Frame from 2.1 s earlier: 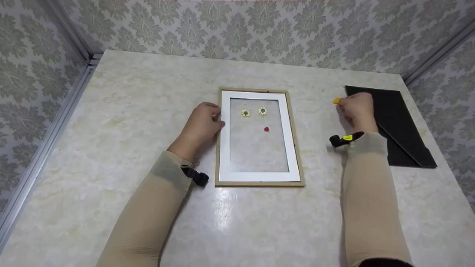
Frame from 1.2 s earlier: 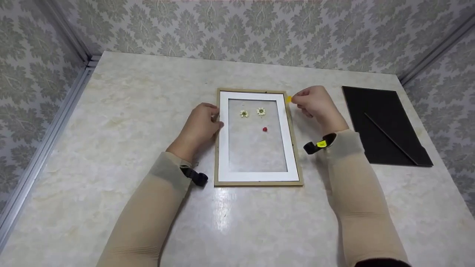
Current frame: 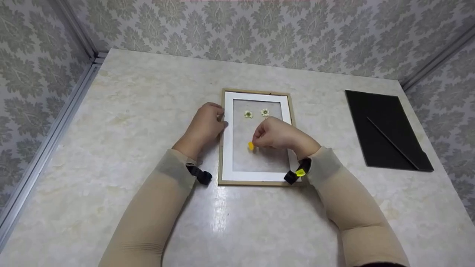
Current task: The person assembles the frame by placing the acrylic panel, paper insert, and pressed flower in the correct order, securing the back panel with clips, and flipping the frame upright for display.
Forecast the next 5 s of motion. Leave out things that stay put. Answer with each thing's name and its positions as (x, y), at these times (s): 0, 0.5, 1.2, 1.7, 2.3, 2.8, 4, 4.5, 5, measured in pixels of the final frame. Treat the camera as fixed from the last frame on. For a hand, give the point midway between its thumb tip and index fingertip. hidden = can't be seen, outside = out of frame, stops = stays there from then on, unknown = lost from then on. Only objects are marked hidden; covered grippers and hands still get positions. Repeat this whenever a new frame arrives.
black frame back panel: (387, 130) (387, 130) (387, 130) (387, 130) (387, 130) (387, 130) (364, 122) (359, 112) hidden
right hand: (251, 143) (250, 141) (300, 118) (354, 106) (404, 130) (400, 137) (387, 123) (387, 113) unknown

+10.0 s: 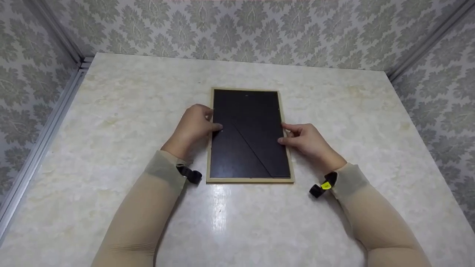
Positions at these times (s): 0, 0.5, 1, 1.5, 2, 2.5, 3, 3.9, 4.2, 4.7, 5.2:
left hand: (214, 125) (215, 127) (217, 129) (220, 129) (225, 131) stops
right hand: (274, 130) (274, 131) (278, 130) (279, 125) (282, 123) (282, 123) (282, 124) (281, 124) (282, 124) (293, 137) (291, 142)

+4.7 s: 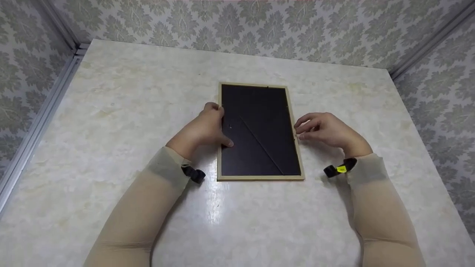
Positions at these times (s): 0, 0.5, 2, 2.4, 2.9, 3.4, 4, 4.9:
right hand: (293, 134) (291, 138) (295, 131) (286, 124) (286, 116) (286, 114) (285, 109) (284, 109)

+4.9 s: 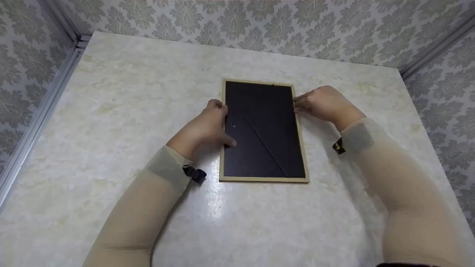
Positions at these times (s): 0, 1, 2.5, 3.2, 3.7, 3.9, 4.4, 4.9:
left hand: (228, 124) (228, 123) (228, 124) (228, 124) (228, 124) (228, 124) (224, 119) (218, 137)
right hand: (290, 109) (270, 92) (289, 106) (289, 106) (289, 106) (289, 106) (293, 116) (296, 133)

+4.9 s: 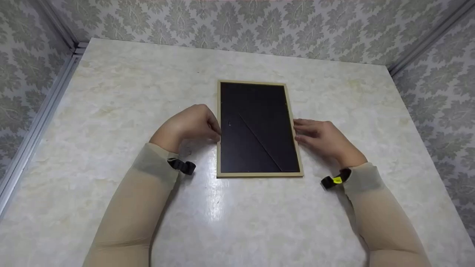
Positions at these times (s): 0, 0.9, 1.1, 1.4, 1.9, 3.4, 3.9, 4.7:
left hand: (215, 136) (218, 133) (217, 133) (216, 136) (217, 134) (215, 103) stops

